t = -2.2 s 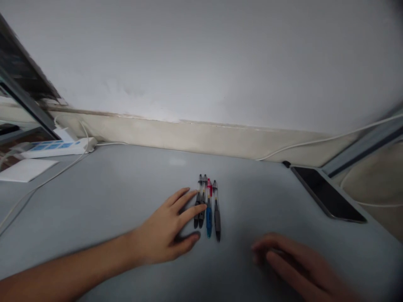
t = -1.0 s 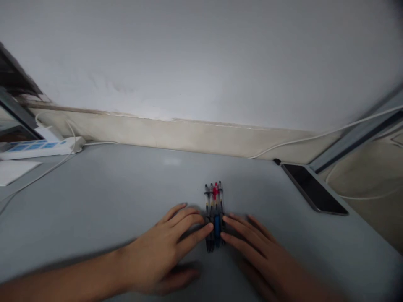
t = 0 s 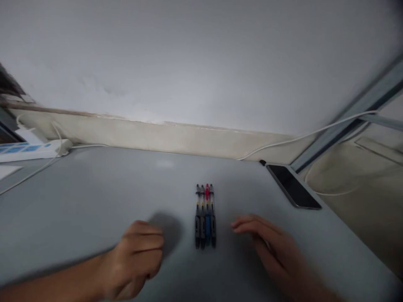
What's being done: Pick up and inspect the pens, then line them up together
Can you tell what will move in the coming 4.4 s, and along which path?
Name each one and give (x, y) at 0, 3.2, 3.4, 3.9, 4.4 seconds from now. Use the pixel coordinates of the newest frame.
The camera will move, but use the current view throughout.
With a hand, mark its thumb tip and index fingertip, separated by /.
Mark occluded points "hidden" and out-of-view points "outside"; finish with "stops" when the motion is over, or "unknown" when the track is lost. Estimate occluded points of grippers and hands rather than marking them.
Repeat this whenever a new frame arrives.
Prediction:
left hand: (154, 269)/(158, 282) (139, 223)/(157, 213) (115, 144)/(123, 137) (179, 196)/(186, 185) (178, 226)/(193, 199)
right hand: (253, 236)/(236, 239) outside (286, 281)/(266, 273) (231, 193)/(227, 187) (229, 203)/(227, 200)

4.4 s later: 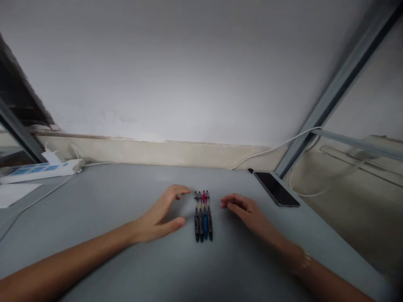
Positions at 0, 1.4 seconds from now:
gray-grip click pen: (196, 216) (186, 223)
left hand: (183, 217)/(192, 198) (180, 216)/(190, 226)
right hand: (222, 203)/(220, 201) (225, 221)/(217, 222)

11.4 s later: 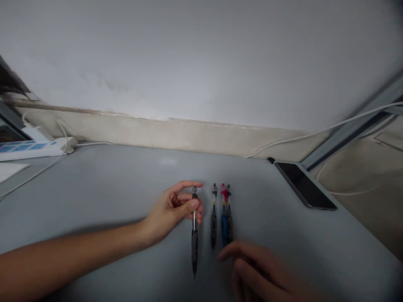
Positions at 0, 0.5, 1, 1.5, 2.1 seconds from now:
gray-grip click pen: (195, 232) (194, 231) (193, 228) (196, 207) (203, 210)
gray-grip click pen: (213, 216) (213, 216) (213, 216) (215, 214) (249, 241)
left hand: (201, 199)/(202, 186) (200, 198)/(201, 188) (202, 193)/(198, 185) (202, 191)/(198, 170) (197, 226)/(198, 203)

